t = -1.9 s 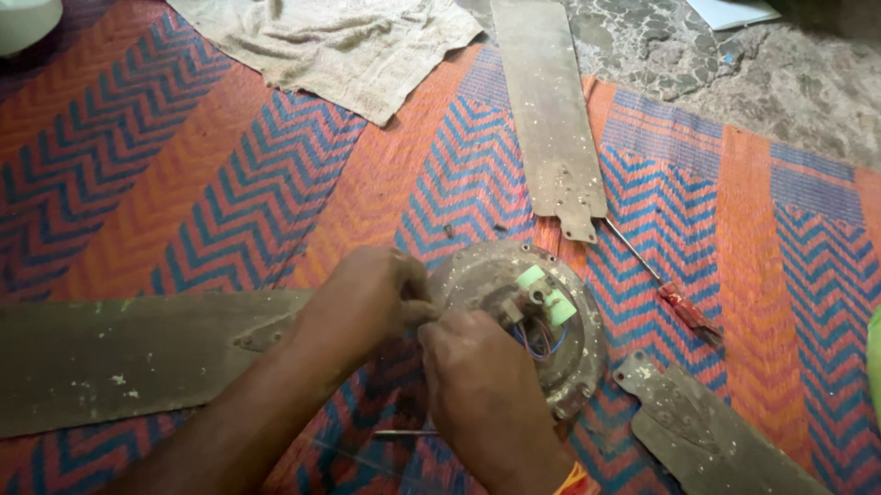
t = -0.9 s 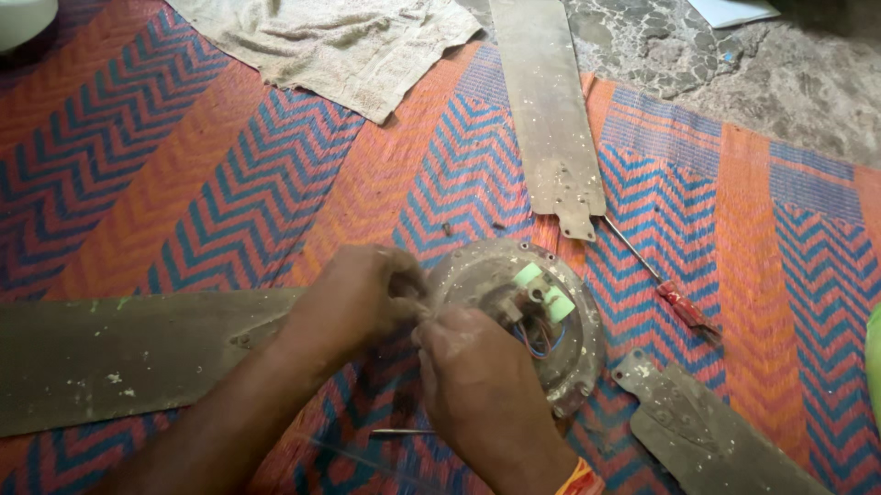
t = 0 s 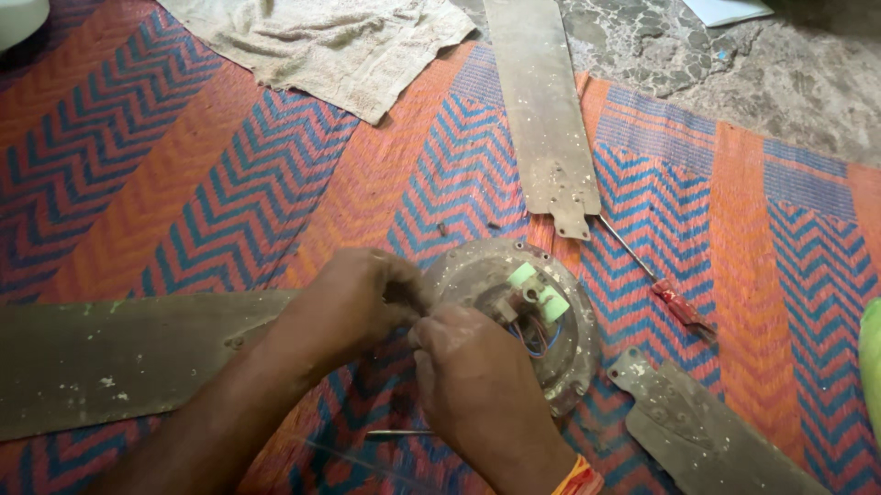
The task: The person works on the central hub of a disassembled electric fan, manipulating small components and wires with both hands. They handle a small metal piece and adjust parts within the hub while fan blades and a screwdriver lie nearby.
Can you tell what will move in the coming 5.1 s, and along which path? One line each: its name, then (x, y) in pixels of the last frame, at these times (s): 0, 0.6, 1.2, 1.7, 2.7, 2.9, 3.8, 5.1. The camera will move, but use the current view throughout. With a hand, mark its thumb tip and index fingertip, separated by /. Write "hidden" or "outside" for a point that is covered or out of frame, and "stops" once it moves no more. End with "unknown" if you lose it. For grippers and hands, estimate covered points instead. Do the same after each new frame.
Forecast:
left hand: (416, 321)/(422, 308) (414, 322)/(427, 312) (415, 325)/(426, 308) (415, 316)/(415, 299) (411, 317)/(404, 303) (410, 317)/(401, 304) (409, 316)/(416, 309) (412, 317)/(400, 301)
right hand: (419, 351)/(416, 344) (420, 352)/(417, 346) (419, 352)/(417, 349) (423, 348)/(415, 338) (427, 341)/(421, 328) (428, 344)/(422, 321) (430, 347)/(424, 339) (430, 366)/(422, 354)

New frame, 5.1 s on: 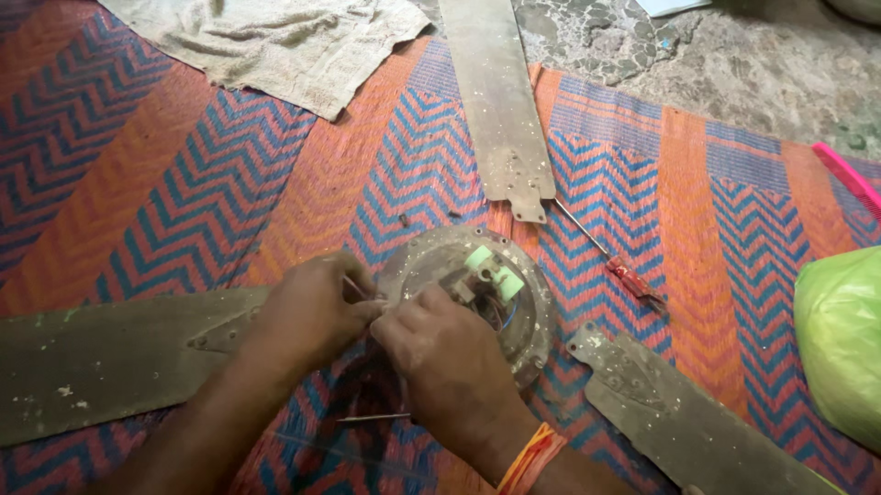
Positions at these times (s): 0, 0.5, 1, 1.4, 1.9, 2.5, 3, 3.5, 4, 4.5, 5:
left hand: (379, 307)/(366, 292) (382, 306)/(372, 298) (383, 303)/(386, 292) (384, 298)/(386, 289) (376, 321)/(386, 307) (387, 326)/(373, 338) (378, 337)/(375, 341) (389, 328)/(383, 323) (387, 335)/(398, 322) (377, 336)/(378, 323) (384, 333)/(375, 320)
right hand: (393, 349)/(386, 339) (391, 350)/(387, 343) (389, 352)/(388, 346) (388, 353)/(386, 343) (391, 337)/(382, 323) (393, 336)/(396, 324) (406, 316)/(391, 298) (399, 352)/(391, 325) (396, 346)/(394, 323) (394, 332)/(398, 319) (402, 331)/(399, 316)

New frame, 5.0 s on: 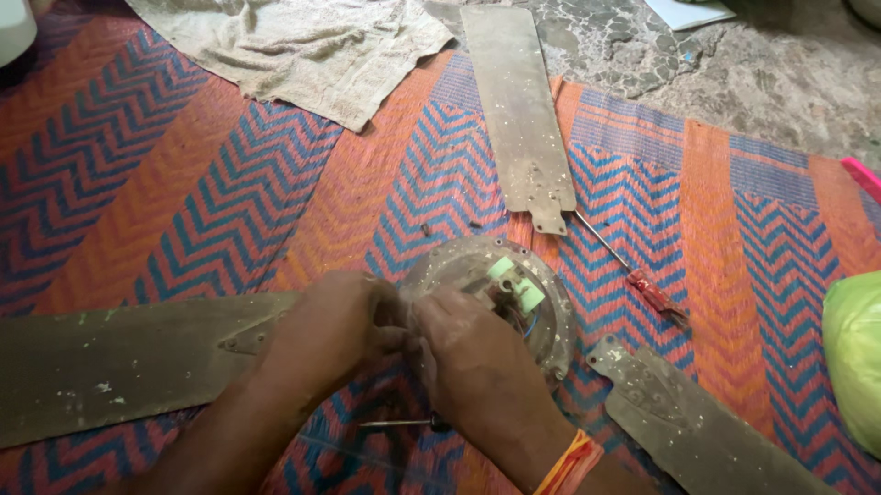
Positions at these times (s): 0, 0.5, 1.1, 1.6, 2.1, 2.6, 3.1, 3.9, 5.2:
left hand: (404, 339)/(395, 326) (412, 346)/(395, 333) (408, 347)/(392, 325) (407, 345)/(399, 337) (411, 350)/(400, 334) (411, 349)/(397, 338) (409, 350)/(408, 334) (408, 346)/(393, 326) (400, 316)/(386, 304)
right hand: (423, 338)/(420, 323) (424, 339)/(418, 323) (424, 336)/(420, 321) (424, 336)/(420, 321) (424, 334)/(418, 318) (426, 337)/(422, 324) (423, 337)/(417, 323) (423, 339)/(413, 317) (410, 365)/(399, 343)

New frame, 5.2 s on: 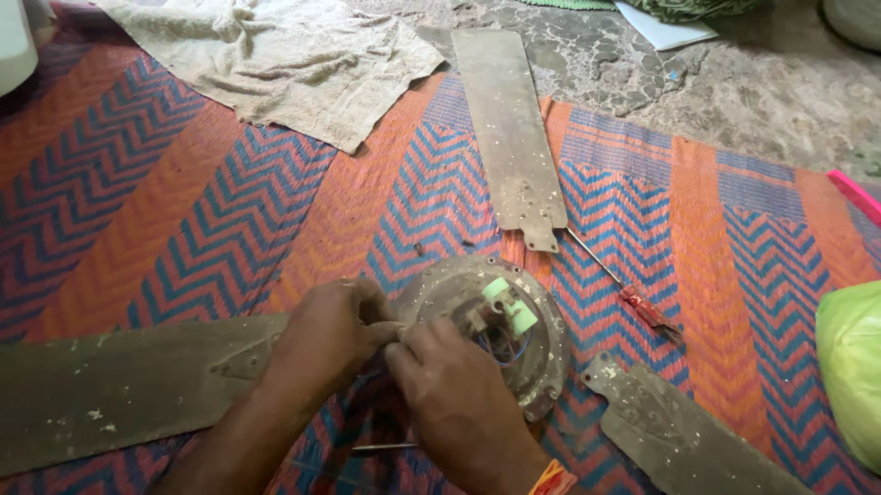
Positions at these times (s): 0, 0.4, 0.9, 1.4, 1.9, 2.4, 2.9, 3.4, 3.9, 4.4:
round metal fan motor hub: (476, 348) (476, 348) (476, 348) (476, 348) (476, 348) (476, 348) (476, 348) (476, 348) (476, 348) (500, 350)
left hand: (395, 335)/(381, 324) (399, 336)/(397, 320) (400, 332)/(388, 317) (413, 267)/(404, 248) (420, 275)/(443, 249) (422, 270)/(428, 266) (426, 268)/(434, 265) (426, 271)/(432, 269) (444, 252)/(438, 264) (479, 279)/(472, 271)
right hand: (405, 386)/(393, 364) (402, 382)/(398, 367) (396, 372)/(399, 360) (406, 320)/(404, 307) (518, 238)/(500, 222) (490, 255)/(463, 206) (498, 257)/(490, 257) (483, 257)/(480, 261) (491, 232)/(484, 214) (510, 271)/(511, 262)

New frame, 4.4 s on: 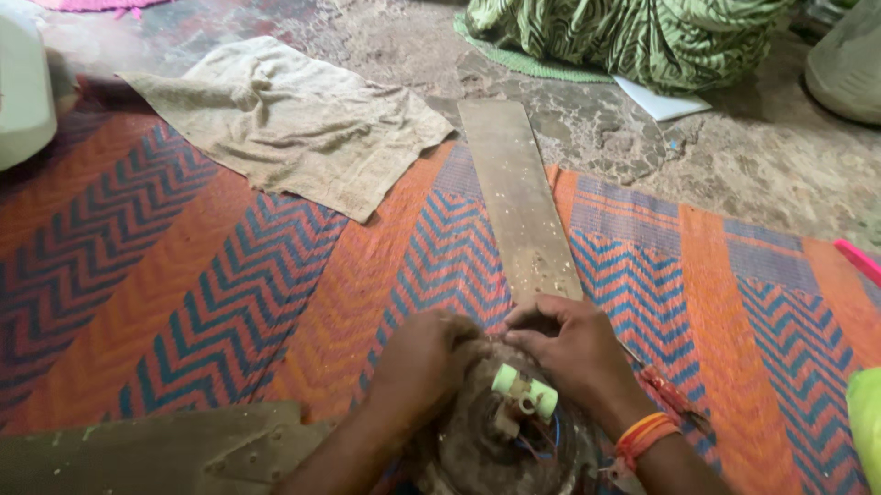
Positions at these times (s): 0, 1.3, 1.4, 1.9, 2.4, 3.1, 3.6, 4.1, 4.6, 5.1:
round metal fan motor hub: (512, 433) (500, 437) (501, 437) (503, 437) (498, 440) (522, 446) (514, 453) (515, 455) (514, 448) (514, 443)
left hand: (485, 349)/(476, 340) (484, 336)/(480, 334) (479, 334)/(477, 334) (484, 337)/(473, 343) (486, 342)/(476, 341) (468, 357)/(455, 353) (470, 358)/(464, 352) (476, 355)/(478, 350) stops
right hand: (515, 339)/(516, 329) (509, 349)/(511, 332) (516, 345)/(509, 331) (507, 345)/(509, 332) (517, 356)/(514, 344) (506, 355)/(497, 347) (504, 358)/(500, 352) stops

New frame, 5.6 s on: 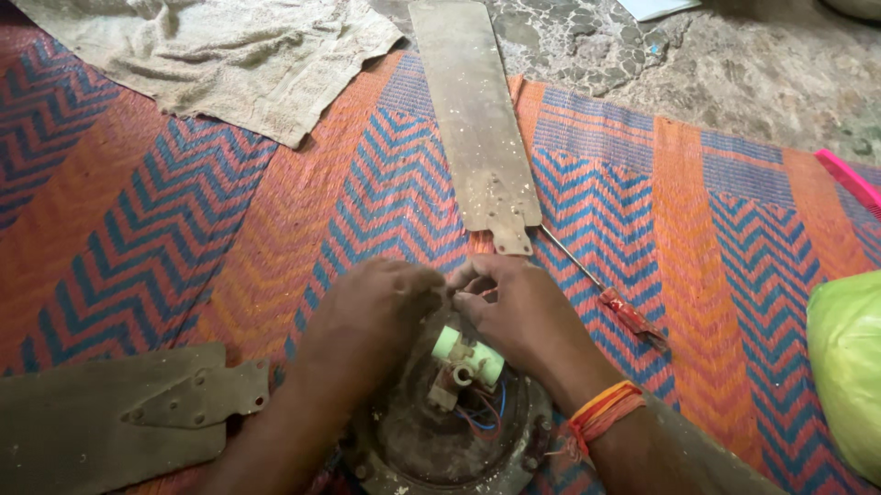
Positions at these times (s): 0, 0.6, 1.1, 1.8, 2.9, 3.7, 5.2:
right hand: (458, 302)/(454, 294) (455, 295)/(450, 290) (451, 297)/(473, 299) (452, 293)/(471, 301) (458, 302)/(454, 293) (455, 299)/(470, 301) (461, 303)/(454, 296)

